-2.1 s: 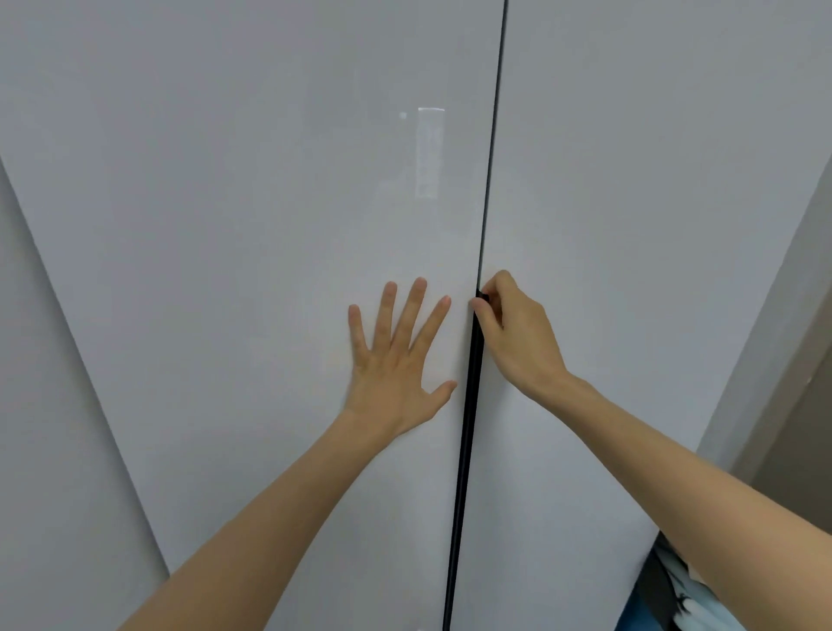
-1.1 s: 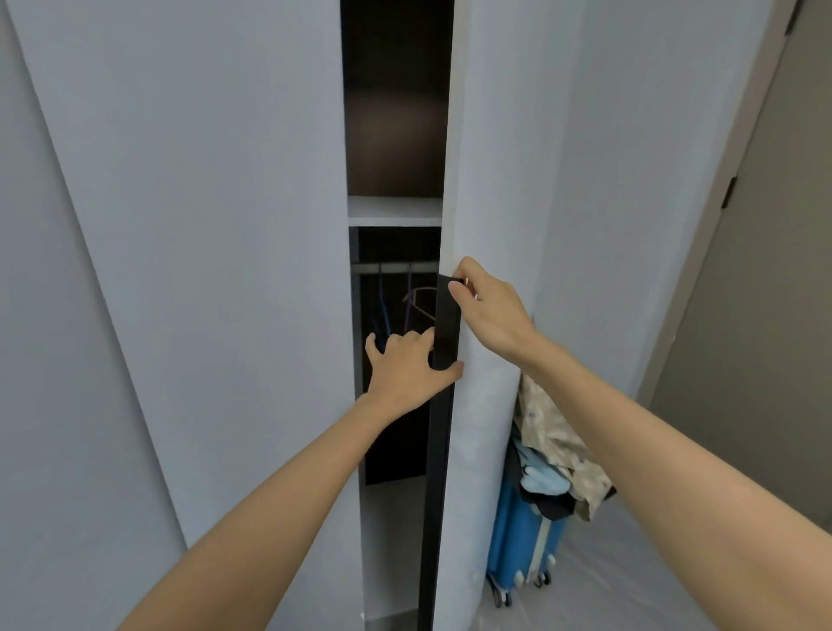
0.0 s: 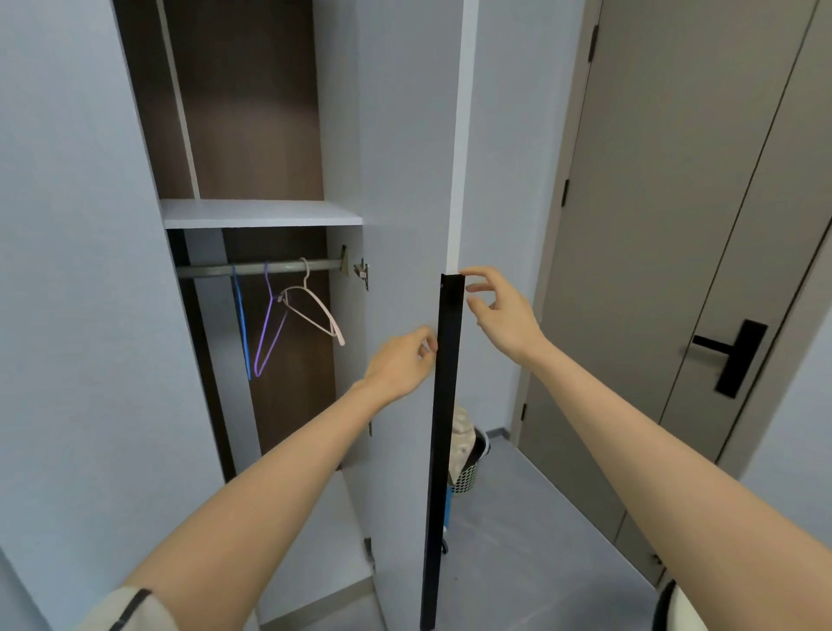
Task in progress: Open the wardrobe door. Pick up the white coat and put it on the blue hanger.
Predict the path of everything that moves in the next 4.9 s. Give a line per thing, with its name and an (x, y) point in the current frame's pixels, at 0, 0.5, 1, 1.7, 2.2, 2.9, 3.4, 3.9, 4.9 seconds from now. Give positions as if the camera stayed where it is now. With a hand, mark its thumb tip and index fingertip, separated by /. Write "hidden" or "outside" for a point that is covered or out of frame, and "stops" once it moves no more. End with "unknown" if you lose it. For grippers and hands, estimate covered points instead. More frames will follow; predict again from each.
plain white wardrobe door: (88, 312) (88, 312) (88, 312) (33, 258) outside outside outside outside hidden
left hand: (431, 349)/(435, 346) (233, 354)/(223, 330) (181, 300)/(111, 258) (186, 300)/(115, 256) (107, 344)/(18, 291) outside outside outside outside/(663, 595)
right hand: (473, 292)/(461, 271) (304, 294)/(289, 283) (184, 250)/(181, 234) (131, 207)/(141, 202) (30, 235)/(40, 233) outside outside (26, 397)/(17, 370) outside

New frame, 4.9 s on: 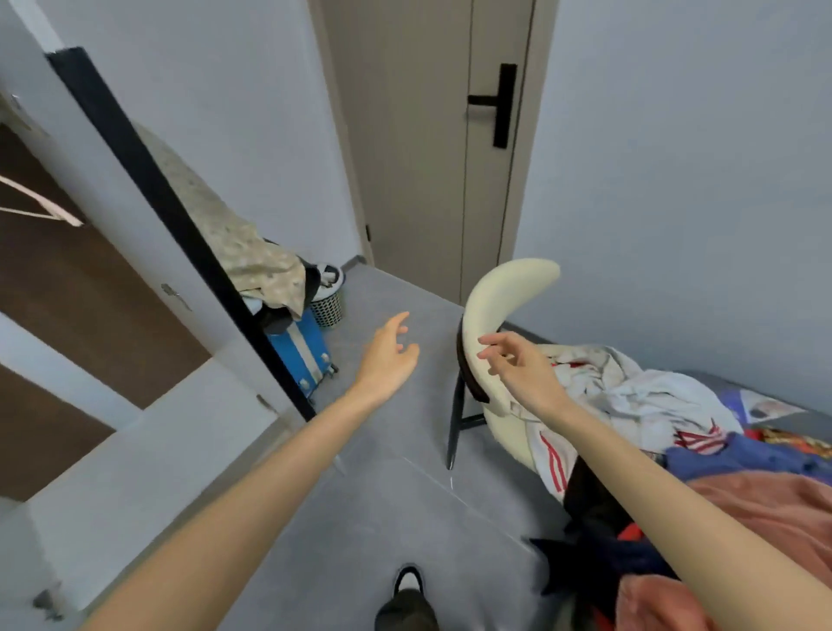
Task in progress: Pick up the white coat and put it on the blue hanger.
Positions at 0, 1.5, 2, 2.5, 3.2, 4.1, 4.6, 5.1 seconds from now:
white zip coat with red stripes: (605, 397) (612, 371) (642, 384) (657, 415) (653, 409) (614, 362) (620, 536) outside
left hand: (410, 340)/(405, 309) (615, 394)/(618, 370) (655, 401)/(688, 373) (678, 419)/(665, 407) (643, 386)/(640, 386) (554, 304)/(564, 289) (565, 419)/(553, 421) (459, 588)/(493, 570)
right hand: (490, 353)/(478, 344) (657, 370)/(667, 367) (719, 423)/(723, 425) (784, 483)/(789, 490) (722, 417)/(718, 421) (744, 346)/(745, 352) (818, 561)/(782, 550) outside

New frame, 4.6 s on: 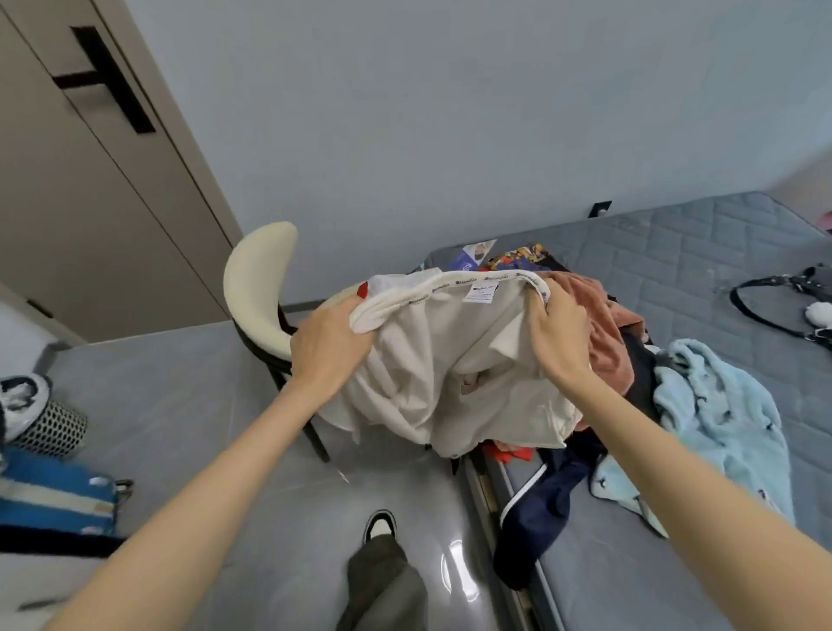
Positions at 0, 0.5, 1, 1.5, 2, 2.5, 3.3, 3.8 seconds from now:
white zip coat with red stripes: (449, 358) (484, 517) outside outside outside outside outside outside
left hand: (368, 314)/(362, 323) (378, 501)/(393, 463) outside outside outside outside outside outside
right hand: (536, 286)/(522, 297) (655, 505)/(649, 527) outside outside outside outside outside outside

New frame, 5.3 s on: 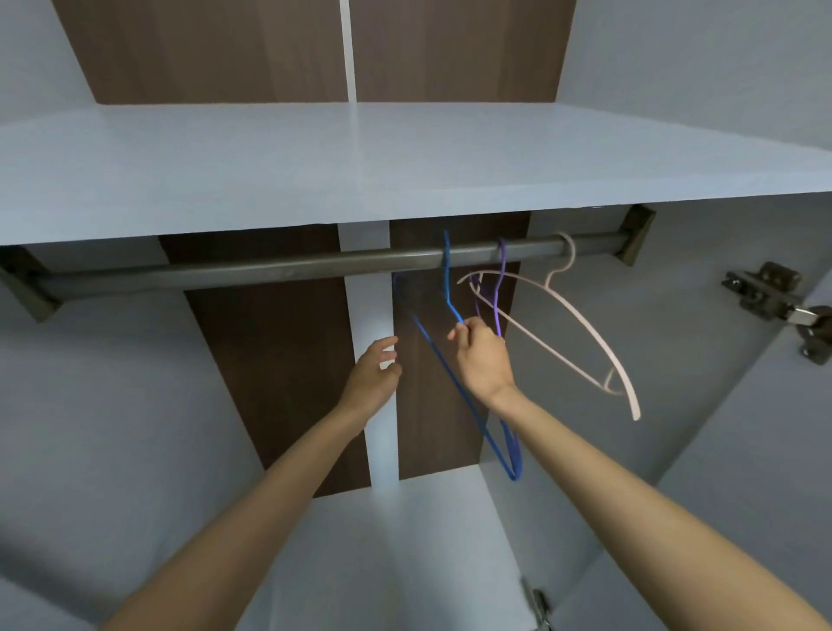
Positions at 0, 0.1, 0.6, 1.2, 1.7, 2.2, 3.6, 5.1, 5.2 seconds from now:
blue hanger: (465, 362) (472, 355) (496, 594) hidden hidden hidden hidden hidden hidden
left hand: (396, 361)/(395, 335) (402, 353)/(396, 318) (480, 470)/(495, 407) outside unknown
right hand: (460, 323)/(452, 335) (470, 315)/(459, 331) (555, 527)/(555, 575) unknown

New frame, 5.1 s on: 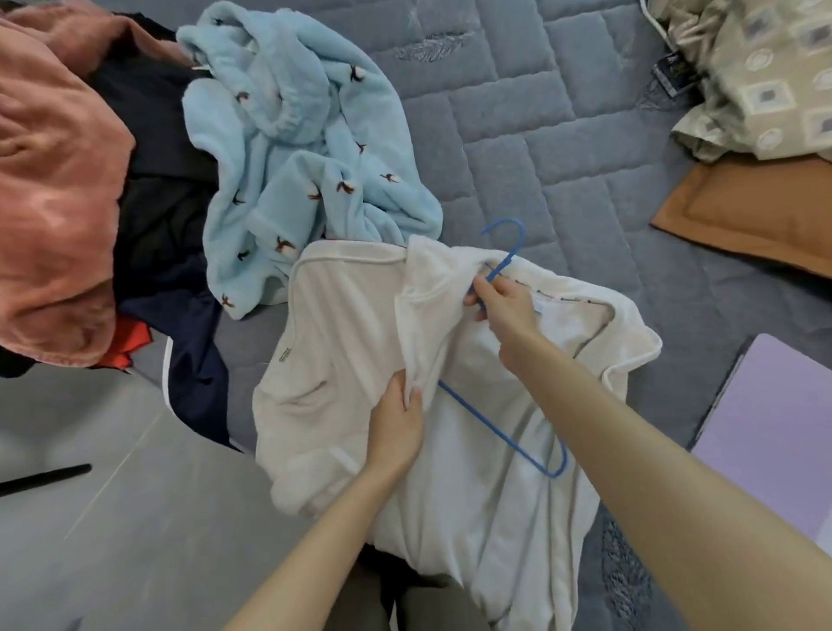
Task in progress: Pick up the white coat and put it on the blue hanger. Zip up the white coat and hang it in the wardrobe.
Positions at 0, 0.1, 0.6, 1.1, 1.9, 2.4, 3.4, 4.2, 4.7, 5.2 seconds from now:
white zip coat with red stripes: (435, 423) (437, 423) (446, 425) (478, 428) (429, 410) (400, 452) (431, 408) (432, 401) (426, 403) (418, 417)
blue hanger: (462, 338) (465, 346) (470, 362) (488, 323) (472, 324) stops
left hand: (415, 381)/(421, 373) (409, 405)/(412, 385) (468, 428)/(494, 404) (517, 380)/(545, 369) (338, 457)/(332, 450) (382, 390)/(382, 366) (354, 468)/(362, 455) (332, 486)/(319, 475) (367, 498)/(360, 493) (369, 520)/(364, 526)
right hand: (478, 276)/(470, 289) (479, 305)/(469, 301) (571, 432)/(574, 439) (699, 424)/(684, 430) (511, 535)/(517, 534) (516, 455)/(526, 443) (439, 527)/(440, 542) (371, 537)/(381, 543) (361, 544)/(362, 549) (364, 546)/(362, 526)

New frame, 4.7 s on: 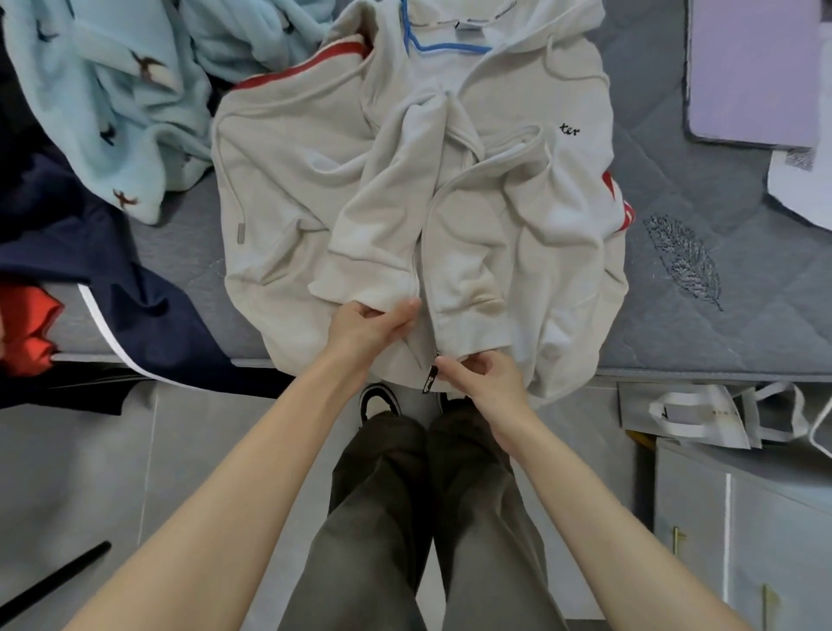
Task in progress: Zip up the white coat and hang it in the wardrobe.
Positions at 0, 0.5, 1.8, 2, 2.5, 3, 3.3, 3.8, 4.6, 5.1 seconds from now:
white zip coat with red stripes: (422, 202) (424, 205) (423, 213) (422, 214) (419, 218) (418, 226) (421, 228) (411, 223) (405, 227) (419, 200)
left hand: (417, 302)/(407, 310) (434, 307)/(432, 319) (421, 346)/(401, 358) (427, 350)/(412, 349) (415, 351)/(399, 359) (395, 384)/(387, 390) (347, 418)/(343, 427) (395, 302)/(386, 307) (390, 399)/(365, 397) (439, 250)/(427, 263)
right hand: (437, 358)/(440, 366) (444, 332)/(429, 323) (428, 357)/(430, 355) (431, 349)/(422, 358) (433, 332)/(436, 357) (420, 305)/(425, 320) (416, 260)/(417, 278) (404, 282)/(411, 303) (428, 218)/(430, 242) (450, 215)/(453, 227)

